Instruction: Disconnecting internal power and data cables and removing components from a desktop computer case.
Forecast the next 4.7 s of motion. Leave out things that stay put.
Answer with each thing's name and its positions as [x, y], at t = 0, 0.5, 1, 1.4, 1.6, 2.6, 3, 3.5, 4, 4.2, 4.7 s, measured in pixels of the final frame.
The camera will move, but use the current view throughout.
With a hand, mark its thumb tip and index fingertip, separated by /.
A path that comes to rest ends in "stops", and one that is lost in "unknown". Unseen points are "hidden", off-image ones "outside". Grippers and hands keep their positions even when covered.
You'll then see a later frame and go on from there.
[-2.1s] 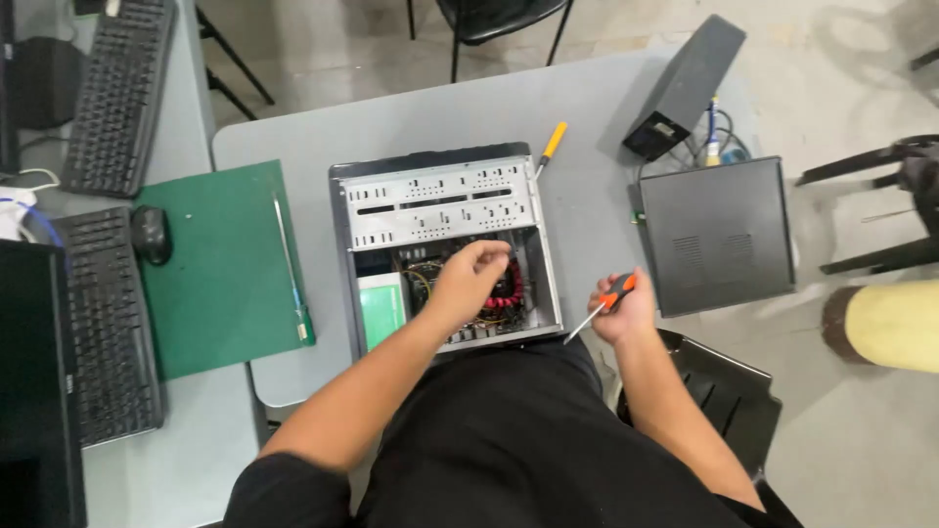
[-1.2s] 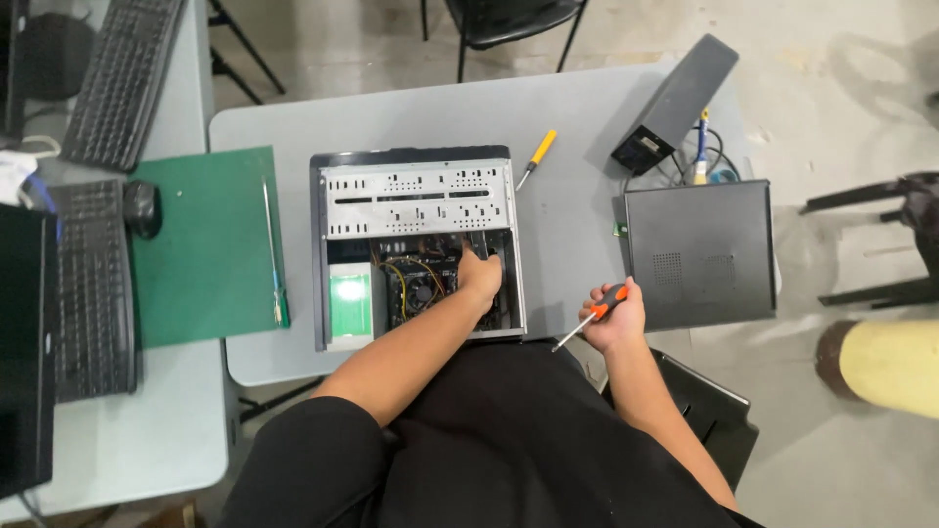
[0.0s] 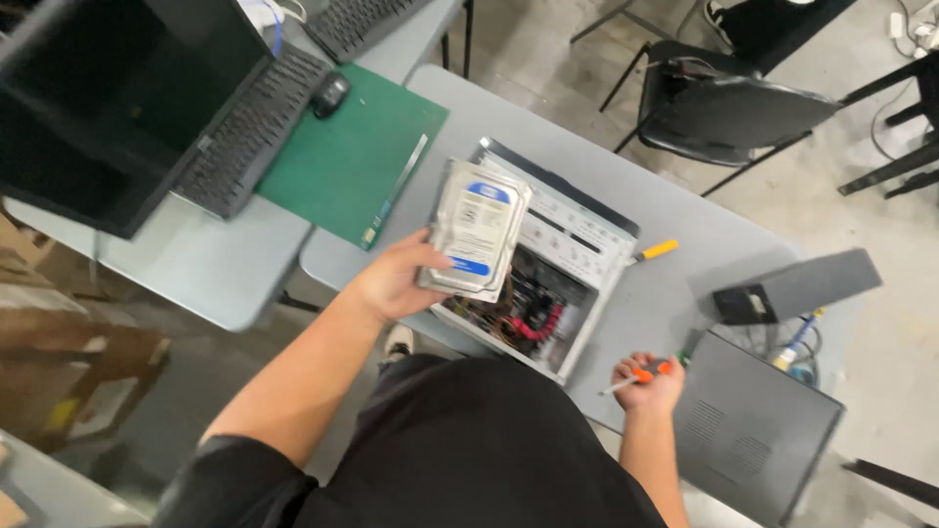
orange and black screwdriver: [640, 377] [631, 374] [603, 406] [588, 397] [583, 400] [613, 387] [600, 327] [628, 384] [582, 460] stops
hard disk drive: [475, 232] [293, 178] [293, 146] [302, 154] [301, 158] [303, 169] stops
left hand: [457, 267]/[469, 232] [322, 175]/[308, 161] [328, 166]/[289, 130] [332, 169]/[295, 142] [328, 171]/[288, 144] [478, 176]/[492, 152] [473, 248]/[478, 234] [523, 332]/[517, 332] [545, 315]/[564, 313] [549, 309]/[561, 314] [566, 306]/[566, 313]
right hand: [670, 358]/[652, 360] [671, 371]/[648, 362] [643, 415]/[622, 402] [634, 401]/[611, 393] [627, 401]/[605, 396] [659, 406]/[627, 396] [659, 350]/[626, 337] [706, 418]/[663, 393] [628, 507]/[602, 482] stops

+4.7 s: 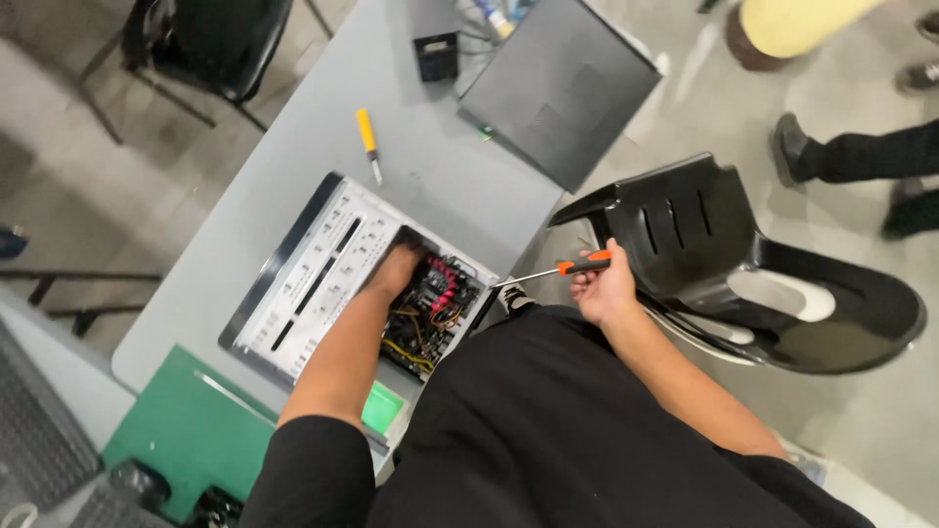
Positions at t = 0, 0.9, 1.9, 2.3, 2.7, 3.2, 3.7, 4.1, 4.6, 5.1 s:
orange and black screwdriver: [563, 268] [552, 261] [554, 247] [529, 178] [470, 253] [403, 307] [353, 324] [354, 294] [416, 248] [454, 212]
red SATA cable: [446, 285] [448, 275] [439, 276] [386, 264] [407, 247] [425, 251] [392, 289] [406, 267] [453, 240] [464, 211]
left hand: [413, 251]/[421, 249] [410, 274]/[407, 276] [414, 275]/[420, 270] [350, 282]/[353, 275] [401, 298]/[421, 299] [413, 311]/[414, 302] [371, 337]/[384, 353] [367, 322]/[375, 341] [397, 328]/[401, 346] [407, 352]/[412, 371]
right hand: [612, 240]/[584, 256] [600, 232]/[573, 248] [602, 223]/[573, 240] [557, 194]/[529, 199] [456, 255]/[448, 268] [423, 308]/[395, 303] [377, 328]/[351, 321] [360, 311]/[337, 293] [419, 268]/[404, 238] [451, 235]/[442, 203]

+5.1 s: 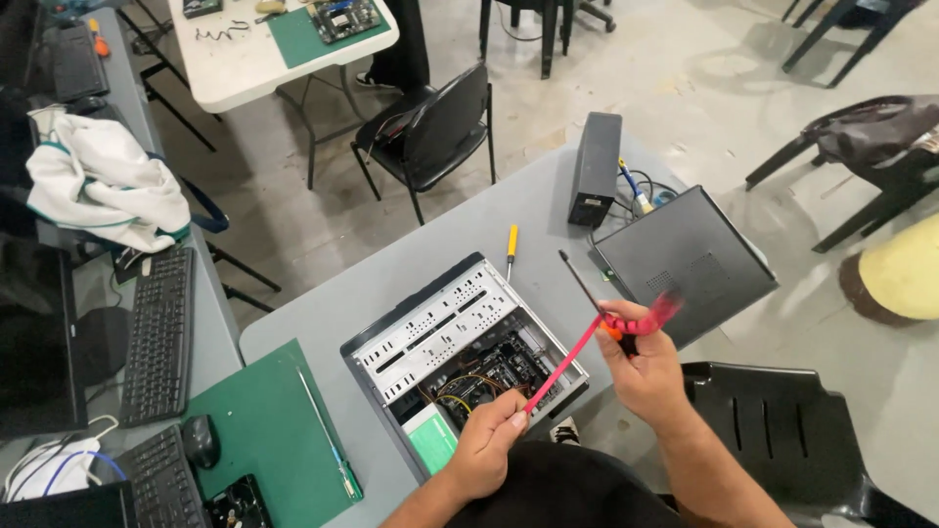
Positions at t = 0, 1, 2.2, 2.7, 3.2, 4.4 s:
orange and black screwdriver: [606, 318] [689, 248] [791, 226] [802, 206] [811, 189] [586, 291]
red SATA cable: [606, 323] [665, 261] [636, 372] [644, 392] [632, 331] [568, 315]
left hand: [524, 415]/[519, 434] [500, 453]/[496, 470] outside outside outside [581, 338]/[585, 334]
right hand: [598, 333]/[598, 308] [676, 258]/[694, 234] [814, 206]/[797, 212] unknown

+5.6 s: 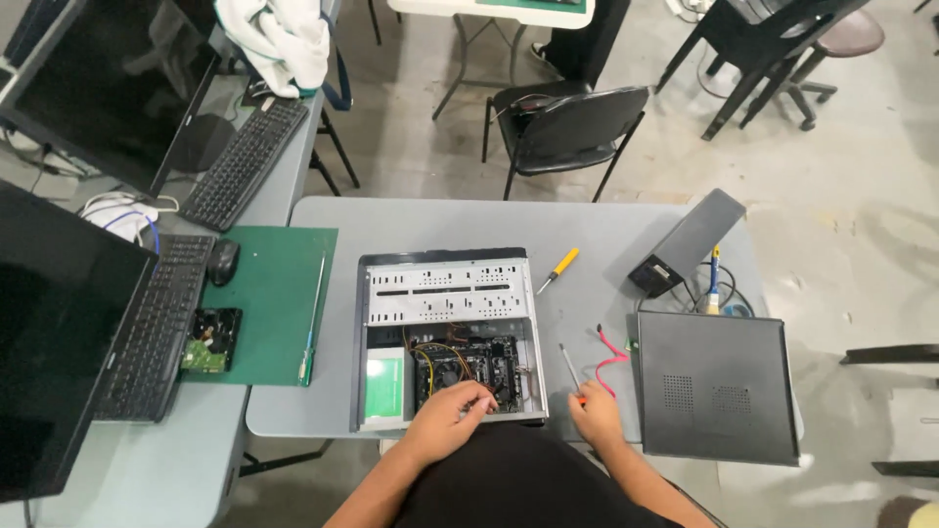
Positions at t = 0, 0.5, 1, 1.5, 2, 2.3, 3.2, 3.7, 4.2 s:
orange and black screwdriver: [578, 392] [549, 374] [515, 391] [397, 386] [394, 354] [385, 351] [392, 360] [282, 412] [284, 392]
red SATA cable: [612, 359] [530, 291] [431, 350] [353, 337] [411, 326] [376, 313] [349, 301] [228, 373] [263, 348]
left hand: [484, 402]/[492, 412] [508, 401]/[512, 385] [433, 367]/[440, 392] [369, 393]/[369, 411] [296, 387]/[289, 411] [267, 407]/[263, 436] [307, 393]/[318, 406] [275, 416]/[291, 437] [284, 403]/[284, 424]
right hand: [575, 398]/[581, 407] [536, 360]/[535, 395] [532, 357]/[510, 397] [385, 382]/[373, 360] [380, 346]/[371, 364] [376, 335]/[367, 355] [377, 349]/[364, 348] [263, 418]/[258, 404] [281, 400]/[279, 389]

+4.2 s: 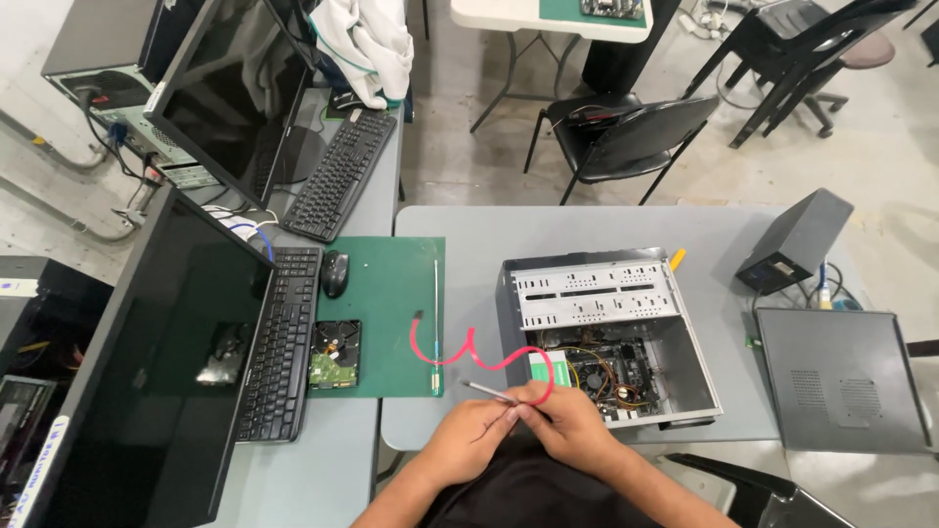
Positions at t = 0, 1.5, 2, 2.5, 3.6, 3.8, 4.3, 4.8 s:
orange and black screwdriver: [514, 400] [657, 321] [738, 288] [771, 283] hidden hidden [511, 394] [532, 387]
red SATA cable: [478, 356] [637, 329] [701, 306] [701, 323] [640, 382] [629, 379] [499, 418] [505, 426]
left hand: [519, 412]/[506, 435] [523, 438]/[506, 460] [521, 452]/[493, 468] [496, 465]/[466, 481] [416, 491]/[377, 512] [412, 481]/[375, 506] [509, 430]/[507, 418] [502, 425]/[498, 450]
right hand: [519, 409]/[501, 398] [661, 322]/[652, 321] [735, 292]/[729, 279] [776, 284]/[760, 274] [820, 330]/[797, 335] [812, 308]/[796, 319] [523, 396]/[514, 407] [531, 385]/[519, 404]

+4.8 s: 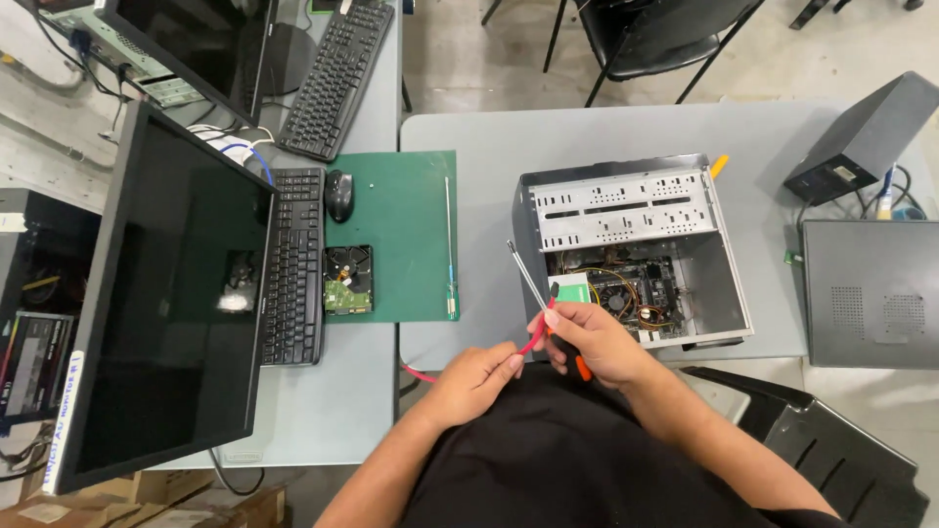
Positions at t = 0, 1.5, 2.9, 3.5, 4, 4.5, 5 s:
orange and black screwdriver: [549, 314] [646, 338] [722, 290] [870, 240] [731, 288] [724, 303] [725, 301]
red SATA cable: [521, 352] [416, 224] [421, 233] stops
left hand: [517, 353]/[513, 376] [422, 271]/[403, 245] [601, 310]/[592, 265] [623, 281]/[600, 286] [661, 308]/[646, 304] [690, 303]/[678, 290] [665, 300]/[658, 305]
right hand: [548, 312]/[534, 331] [634, 331]/[631, 318] [744, 316]/[747, 297] outside/[914, 239] [733, 307]/[749, 303] [723, 321]/[741, 317] [725, 318]/[740, 316]

